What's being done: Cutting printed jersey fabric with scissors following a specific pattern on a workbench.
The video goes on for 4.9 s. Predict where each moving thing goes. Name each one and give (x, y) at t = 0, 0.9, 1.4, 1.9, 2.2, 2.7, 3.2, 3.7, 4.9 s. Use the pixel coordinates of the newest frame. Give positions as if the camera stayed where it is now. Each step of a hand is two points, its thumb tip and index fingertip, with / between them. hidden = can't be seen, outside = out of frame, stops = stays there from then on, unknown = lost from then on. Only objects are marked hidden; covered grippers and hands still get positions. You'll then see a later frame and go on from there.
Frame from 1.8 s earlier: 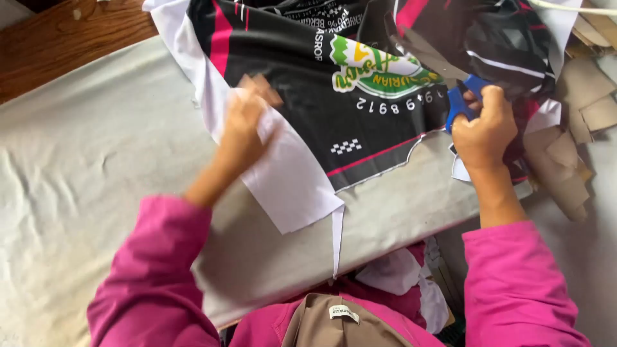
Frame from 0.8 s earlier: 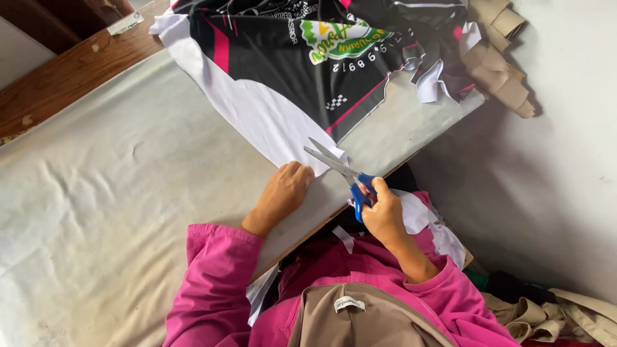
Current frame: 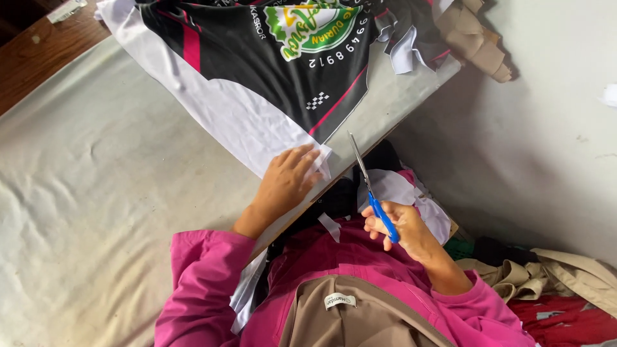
blue-handled scissors: (370, 191) (367, 188) (350, 178) (351, 182) (347, 177) (344, 170) (342, 168) (337, 162) (328, 152)
left hand: (318, 175)/(319, 152) (323, 162)/(318, 141) (312, 154)/(314, 142) (305, 157)/(312, 146) (292, 135)/(278, 110) (296, 143)/(265, 116) (296, 145)/(264, 116) stops
right hand: (365, 222)/(364, 215) (372, 215)/(375, 218) (354, 199)/(366, 207) (353, 207)/(368, 209) (350, 202)/(364, 209) (350, 194)/(362, 200) (347, 191)/(362, 193) (345, 187)/(358, 188) (333, 174)/(350, 173)

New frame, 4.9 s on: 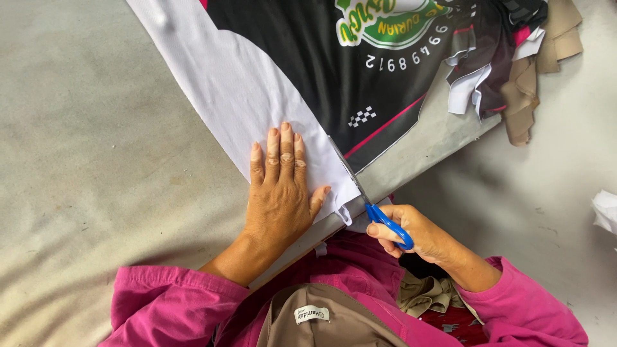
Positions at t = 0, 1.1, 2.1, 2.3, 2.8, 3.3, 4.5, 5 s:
blue-handled scissors: (363, 197) (357, 186) (349, 173) (347, 171) (342, 162) (340, 156) (332, 141) (354, 136)
black printed jersey fabric with white border: (328, 54) (322, 51) (318, 43) (318, 43) (318, 43) (318, 43) (315, 41) (316, 35)
right hand: (366, 230)/(387, 236) (358, 221)/(377, 228) (352, 205)/(362, 216) (349, 202)/(360, 214) (345, 193)/(356, 205) (344, 188)/(358, 200) (337, 172)/(351, 185) (351, 174)/(365, 175)

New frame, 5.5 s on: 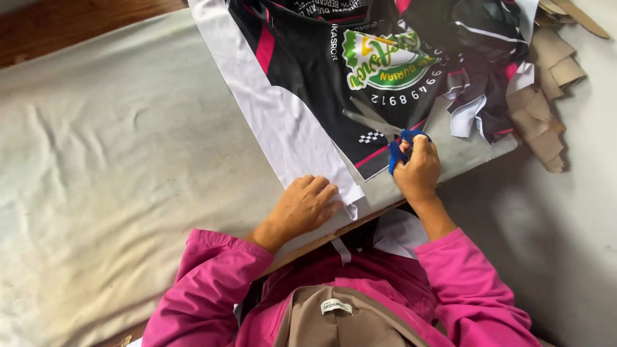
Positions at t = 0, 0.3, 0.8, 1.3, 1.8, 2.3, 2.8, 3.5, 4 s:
blue-handled scissors: (391, 131) (394, 133) (423, 178) (424, 205) (383, 229) (372, 216) (370, 213) (369, 207) (366, 202)
black printed jersey fabric with white border: (337, 73) (344, 76) (362, 110) (368, 117) (360, 109) (345, 107) (340, 107) (334, 104) (333, 102)
left hand: (337, 208)/(335, 192) (336, 205)/(334, 198) (351, 271)/(346, 266) (324, 205)/(325, 200) (315, 187)/(287, 144) (312, 188)/(276, 143) (308, 185)/(269, 145) stops
right hand: (398, 146)/(406, 143) (397, 147)/(410, 149) (428, 196)/(440, 196) (408, 236)/(411, 224) (389, 260)/(392, 268) (375, 243)/(386, 248) (374, 240)/(391, 241) (373, 233)/(390, 234) (372, 229)/(389, 228)

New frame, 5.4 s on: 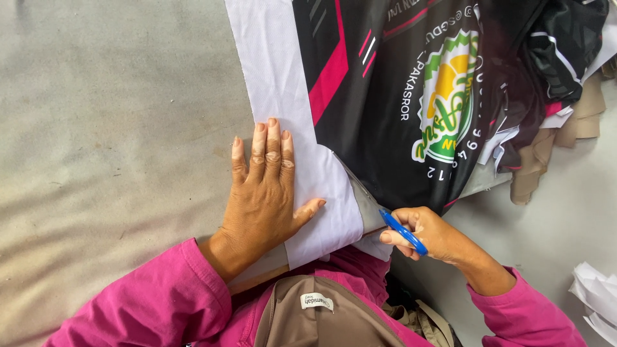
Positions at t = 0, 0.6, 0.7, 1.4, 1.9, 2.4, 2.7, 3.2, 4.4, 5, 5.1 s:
blue-handled scissors: (376, 203) (378, 193) (378, 191) (382, 175) (384, 169) (403, 178) (443, 187) (444, 187) (515, 248) (480, 134) (491, 140)
black printed jersey fabric with white border: (401, 98) (399, 94) (400, 94) (395, 88) (392, 88) (405, 93) (398, 85) (426, 96) (470, 151) (416, 86) (414, 85)
left hand: (325, 200)/(288, 132) (325, 198)/(287, 129) (324, 198)/(287, 130) (325, 197)/(288, 133) (323, 199)/(286, 134) (324, 202)/(286, 136) (322, 233)/(327, 201) (324, 264)/(318, 259) (359, 273)/(380, 269) outside outside
right hand: (380, 237)/(400, 240) (384, 225)/(405, 226) (386, 224)/(404, 223) (397, 205)/(417, 201) (402, 199)/(432, 179) (408, 216)/(430, 213) (423, 219)/(438, 230) (423, 207)/(429, 216) (482, 251)/(478, 255) (451, 152)/(458, 163) (456, 153)/(461, 166)

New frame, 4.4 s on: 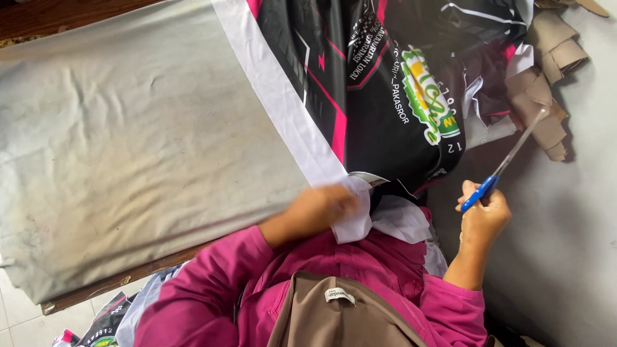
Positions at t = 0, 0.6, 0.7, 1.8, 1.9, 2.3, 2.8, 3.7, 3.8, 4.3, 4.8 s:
blue-handled scissors: (499, 171) (423, 85) (432, 85) (426, 158) (416, 179) (377, 228) (366, 214) (378, 214) (379, 214) (371, 206) (367, 201)
black printed jersey fabric with white border: (386, 87) (375, 76) (374, 76) (379, 86) (383, 87) (384, 88) (372, 89) (368, 92) stops
left hand: (340, 207)/(356, 202) (217, 20)/(213, 17) (214, 2)/(212, 6) (331, 181)/(335, 144) (333, 213)/(346, 174) (330, 209)/(342, 188) (319, 205)/(336, 189) stops
right hand: (468, 183)/(467, 189) (406, 107)/(418, 114) (409, 105)/(420, 115) (395, 161)/(397, 166) (384, 185)/(386, 190) (374, 260)/(376, 265) (365, 242)/(367, 250) (375, 240)/(388, 247) (375, 241)/(387, 245) (368, 232)/(380, 238) (364, 227)/(374, 232)

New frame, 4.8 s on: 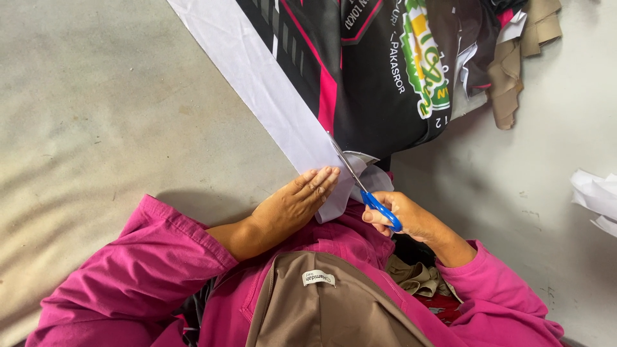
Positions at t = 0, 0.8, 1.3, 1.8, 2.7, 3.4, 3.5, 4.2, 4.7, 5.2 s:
blue-handled scissors: (361, 185) (354, 173) (350, 166) (340, 153) (337, 147) (330, 136) (329, 135) (323, 123) (318, 117) (314, 113)
black printed jersey fabric with white border: (377, 56) (372, 53) (367, 49) (366, 43) (377, 31) (363, 11) (361, 9) (347, 5) (344, 7) (341, 6)
left hand: (312, 202)/(334, 183) (313, 200)/(333, 181) (310, 200)/(332, 181) (310, 200)/(331, 181) (261, 65)/(231, 22) (255, 60)/(222, 19) stops
right hand: (361, 216)/(369, 219) (355, 205)/(364, 210) (353, 196)/(362, 205) (346, 185)/(356, 193) (339, 176)/(352, 185) (331, 166)/(347, 176) (331, 164)/(346, 174) (327, 155)/(338, 167) (322, 149)/(333, 159) (318, 143)/(330, 155)

